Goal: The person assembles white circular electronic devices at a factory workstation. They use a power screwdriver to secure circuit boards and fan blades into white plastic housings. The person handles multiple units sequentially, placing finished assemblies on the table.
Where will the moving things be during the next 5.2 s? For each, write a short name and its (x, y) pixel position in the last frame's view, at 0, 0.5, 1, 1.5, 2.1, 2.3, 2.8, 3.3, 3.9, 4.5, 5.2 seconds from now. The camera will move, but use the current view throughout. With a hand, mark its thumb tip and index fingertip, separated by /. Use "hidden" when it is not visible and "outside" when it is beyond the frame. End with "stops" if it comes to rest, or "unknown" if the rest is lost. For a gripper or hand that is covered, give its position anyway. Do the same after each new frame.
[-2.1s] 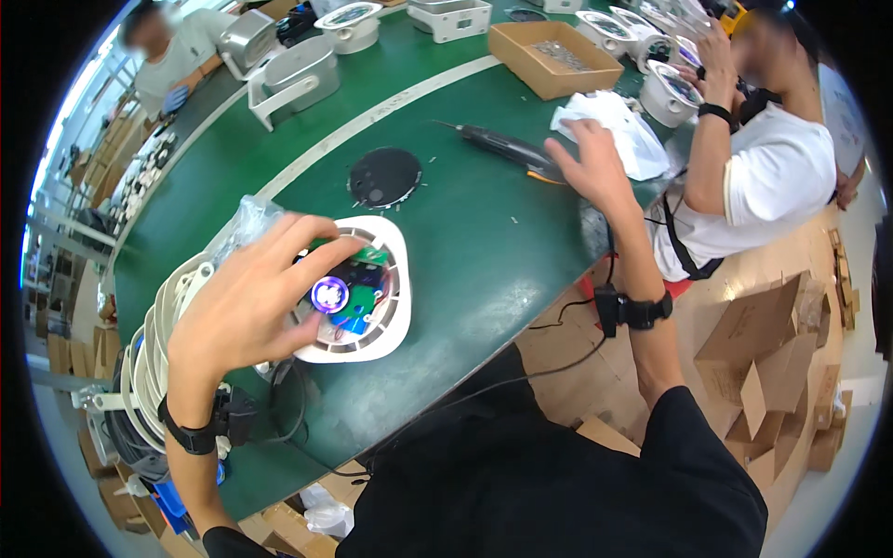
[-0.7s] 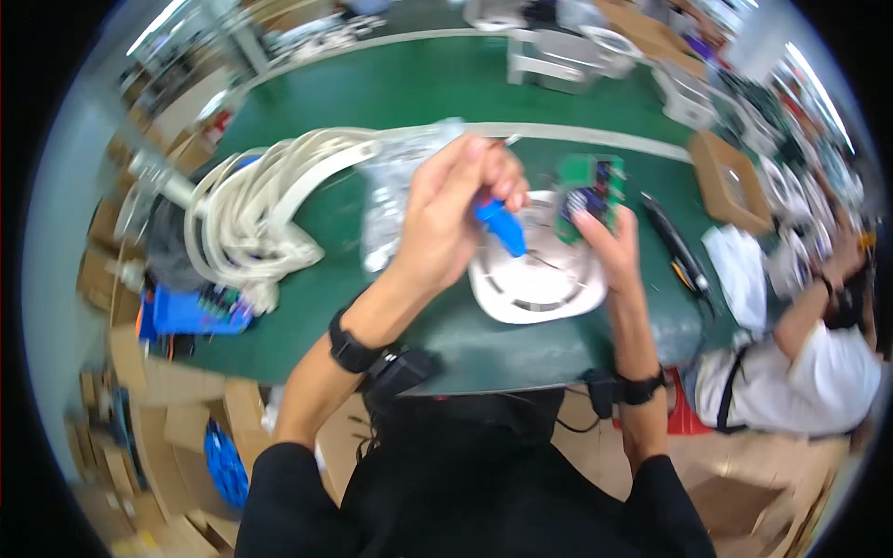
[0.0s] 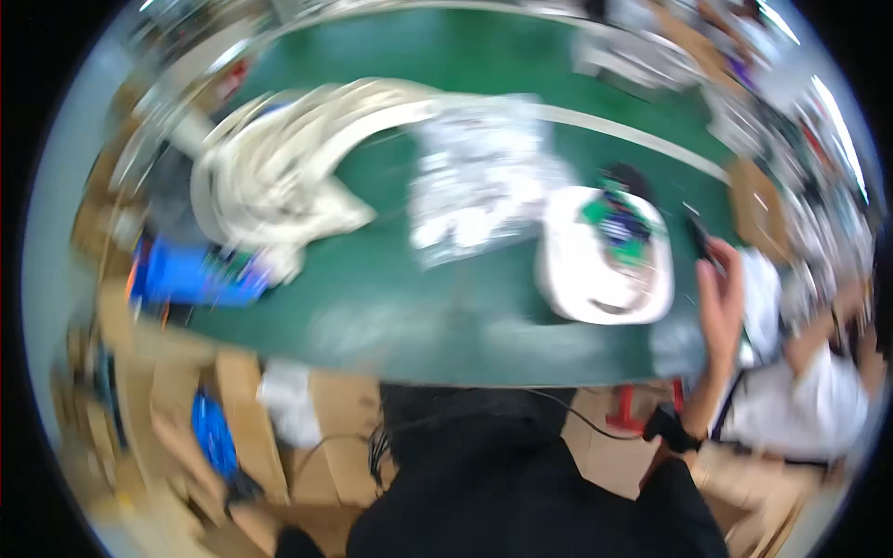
white fan housing with blades: (604, 258) (614, 244) (576, 273) (672, 275) (672, 275) (628, 273) (622, 234) (602, 205) (606, 207) (603, 208) (616, 231)
green circuit board with display: (619, 226) (578, 195) hidden hidden hidden hidden hidden hidden hidden hidden hidden
black and orange power screwdriver: (702, 240) (696, 250) (726, 284) (694, 310) (788, 306) (848, 255) (753, 151) (709, 139) (687, 102) (687, 81) (674, 76)
left hand: (168, 407)/(154, 398) (593, 287)/(622, 265) (515, 250)/(517, 230) (635, 319)/(640, 280) (636, 338)/(687, 295) (597, 329)/(648, 238) (591, 265)/(632, 183) (583, 226)/(611, 150) (585, 231)/(613, 154) (580, 227)/(610, 152) (571, 269)/(627, 189)
right hand: (703, 266)/(711, 244) (693, 274)/(709, 267) (719, 313)/(743, 292) (721, 371)/(756, 345) (767, 300)/(770, 252) (858, 235)/(839, 190) (771, 115)/(752, 138) (730, 95)/(714, 121) (696, 84)/(687, 99) (696, 87)/(684, 105) (689, 92)/(680, 108)

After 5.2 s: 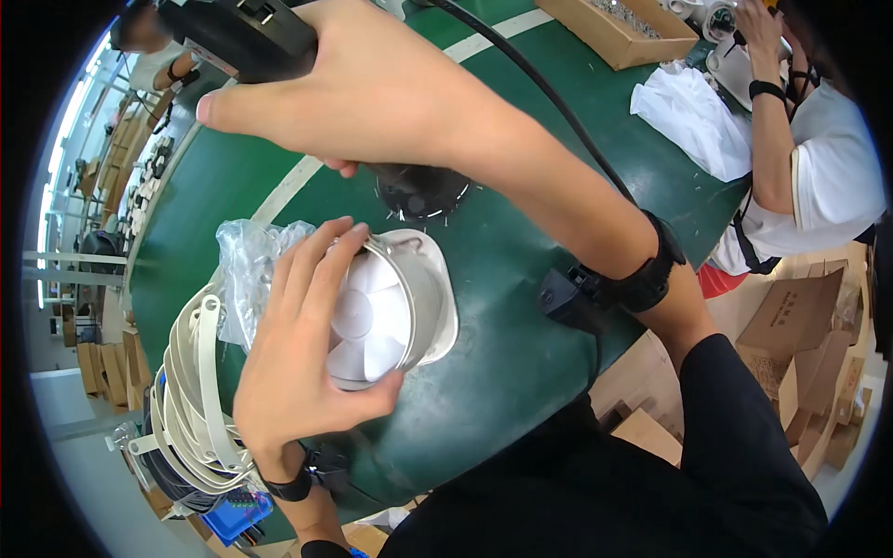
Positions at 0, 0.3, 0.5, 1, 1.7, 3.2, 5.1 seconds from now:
white fan housing with blades: (388, 307) (389, 300) (393, 302) (401, 305) (402, 303) (385, 267) (385, 272)
black and orange power screwdriver: (258, 49) (396, 166) (419, 169) (434, 214) (352, 115) (421, 231) hidden
left hand: (394, 373)/(365, 229) (382, 341)/(320, 222) (405, 351)/(360, 230) (410, 334)/(369, 231) (411, 333)/(369, 224) (398, 284)/(350, 211) (401, 296)/(355, 199)
right hand: (227, 86)/(281, 85) outside/(273, 54) unknown

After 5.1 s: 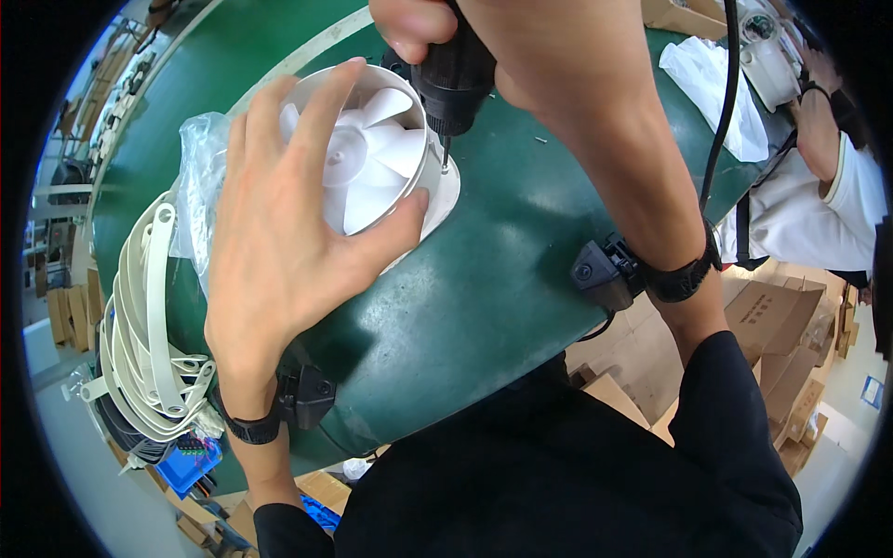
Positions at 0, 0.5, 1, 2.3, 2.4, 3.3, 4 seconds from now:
white fan housing with blades: (374, 160) (361, 167) (327, 163) (372, 223) (381, 205) (371, 144) outside
black and orange power screwdriver: hidden hidden hidden outside outside hidden (601, 158)
left hand: (387, 197)/(351, 72) (377, 186)/(314, 83) (316, 240)/(283, 46) (392, 333)/(195, 219) (403, 314)/(206, 194) (389, 221)/(229, 120) outside

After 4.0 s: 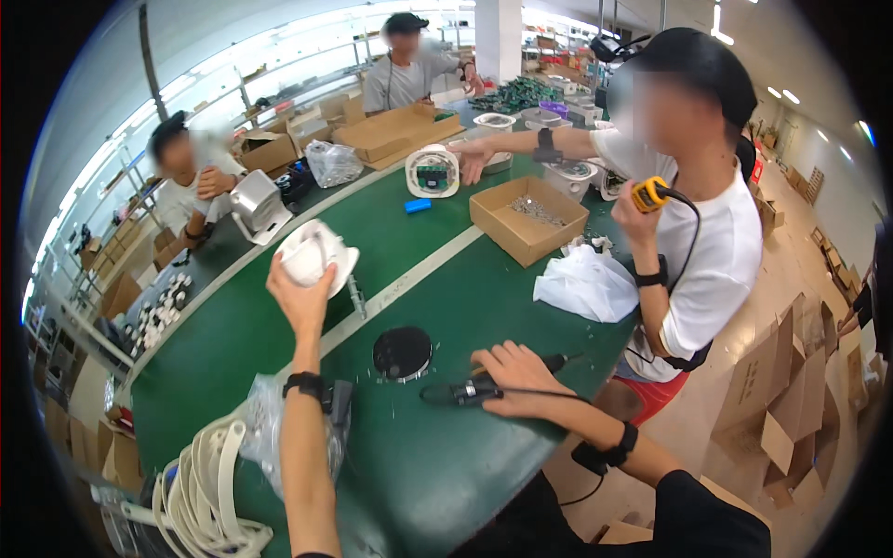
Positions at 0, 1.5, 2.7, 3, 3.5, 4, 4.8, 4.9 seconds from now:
white fan housing with blades: (317, 258) (338, 255) stops
green circuit board with display: (356, 296) (367, 267) stops
black and orange power screwdriver: (495, 385) (532, 408) stops
white housing with circuit board: (569, 177) (569, 177) (452, 252) (422, 369) (437, 412) (386, 325) (357, 396) (356, 388)
white housing with circuit board: (614, 177) (614, 177) (613, 165) (610, 186) (588, 155) (495, 277) (465, 291) (465, 291)
left hand: (332, 269)/(276, 253) (317, 324)/(343, 296) (422, 245)/(412, 254) (394, 360)/(373, 356) (408, 407)/(400, 406) (361, 333)/(366, 336) (324, 386)/(325, 399) (325, 379)/(329, 390)
right hand: (489, 401)/(479, 365) (527, 243)/(529, 268) (601, 168)/(608, 179) (616, 180)/(625, 194) (601, 169)/(607, 170) (525, 316)/(510, 292) (590, 179)/(598, 169) (595, 180)/(601, 169)

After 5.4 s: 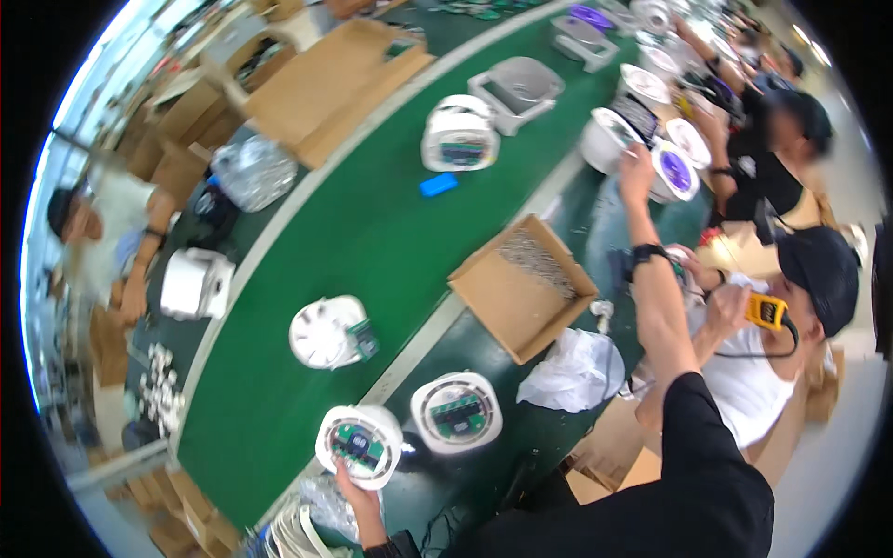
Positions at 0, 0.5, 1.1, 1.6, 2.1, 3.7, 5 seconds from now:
white housing with circuit board: (359, 445) (370, 502) (417, 530) (411, 553) outside outside outside
white housing with circuit board: (613, 141) (591, 139) (458, 521) (412, 527) (398, 541) (400, 531) (400, 531)
left hand: (336, 461)/(341, 445) (353, 514)/(352, 496) (401, 540)/(393, 525) outside/(392, 555) outside/(357, 554) outside (407, 557)/outside
right hand: (626, 154)/(628, 145) (615, 150)/(617, 146) (511, 514)/(498, 513) (465, 527)/(444, 532) (455, 533)/(437, 539) outside (494, 540)/(479, 550)

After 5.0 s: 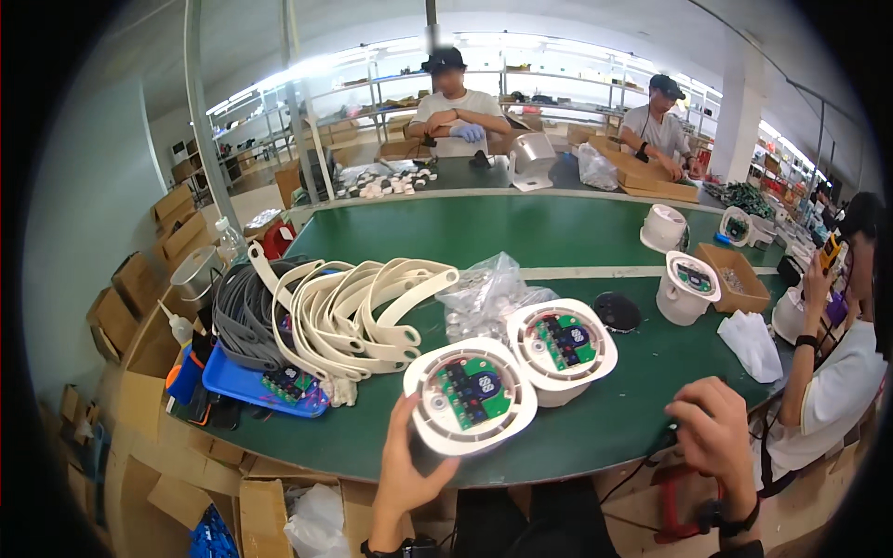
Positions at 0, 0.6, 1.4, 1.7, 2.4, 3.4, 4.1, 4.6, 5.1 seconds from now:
black and orange power screwdriver: (664, 438) (686, 420) (654, 482) (671, 452) (676, 445) (768, 250) (672, 253) (600, 276) (574, 293)
white housing with circuit board: (469, 396) (504, 395) (499, 396) (499, 396) (499, 396) (508, 397) (493, 411) (504, 419) (500, 415)
left hand: (455, 457)/(411, 396) (458, 464)/(408, 397) (663, 501)/(662, 443) (652, 479)/(637, 442) (643, 510)/(660, 471) (507, 431)/(484, 364) (433, 408)/(416, 370) (521, 470)/(504, 413) (528, 460)/(505, 411)
right hand: (689, 424)/(679, 410) (706, 417)/(693, 400) (621, 510)/(608, 484) (728, 469)/(722, 451) (693, 453)/(668, 408) (731, 255)/(732, 233) (680, 245)/(660, 225) (619, 228)/(567, 211) (593, 248)/(551, 239)

